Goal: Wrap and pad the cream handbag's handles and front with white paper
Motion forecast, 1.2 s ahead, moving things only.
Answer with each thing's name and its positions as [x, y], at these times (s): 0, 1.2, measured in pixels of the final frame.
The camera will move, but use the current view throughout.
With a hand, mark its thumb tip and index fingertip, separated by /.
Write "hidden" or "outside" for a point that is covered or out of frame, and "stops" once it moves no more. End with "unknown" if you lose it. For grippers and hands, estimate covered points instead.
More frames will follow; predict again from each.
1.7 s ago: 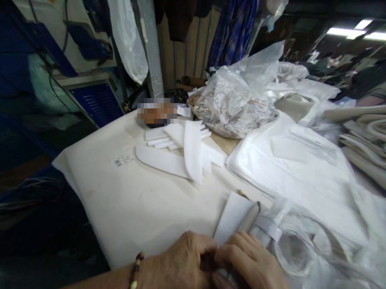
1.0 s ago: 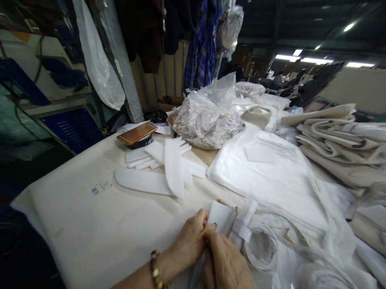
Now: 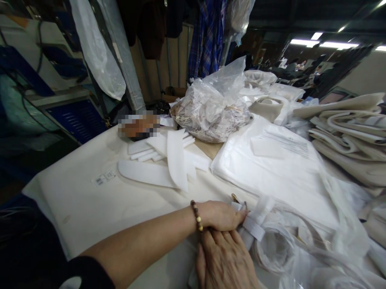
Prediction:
cream handbag with wrapped handles: [265, 265] outside
left hand: [255, 217]/[239, 219] [243, 287]/[230, 244]
right hand: [206, 244]/[198, 226] outside

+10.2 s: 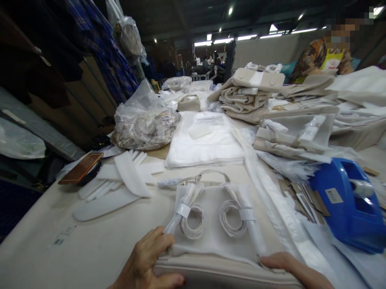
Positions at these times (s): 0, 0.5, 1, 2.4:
cream handbag with wrapped handles: [214, 245] [213, 241] [213, 232] hidden
left hand: [179, 275]/[175, 247] [188, 230]/[187, 231] [185, 231]/[186, 225] unknown

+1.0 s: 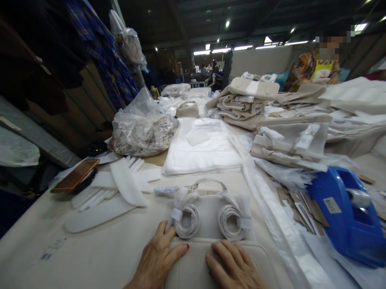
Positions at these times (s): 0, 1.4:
right hand: [220, 277]/[208, 262] outside

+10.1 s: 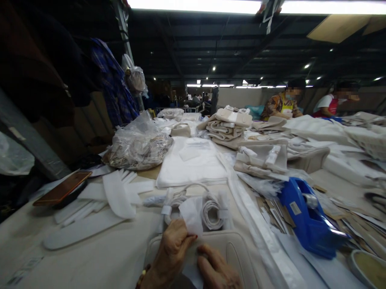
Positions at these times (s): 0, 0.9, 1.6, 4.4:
white paper strip: [193, 229] [200, 261] [197, 268] outside
left hand: [193, 232]/[193, 243] [193, 266]/[201, 271] [183, 262]/[197, 265] outside/[201, 251]

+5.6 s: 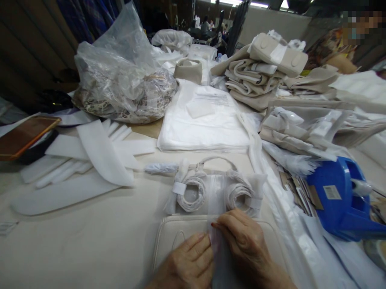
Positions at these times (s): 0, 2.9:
left hand: [216, 273]/[218, 260] [226, 271]/[226, 243]
right hand: [219, 220]/[220, 233] [261, 268]/outside

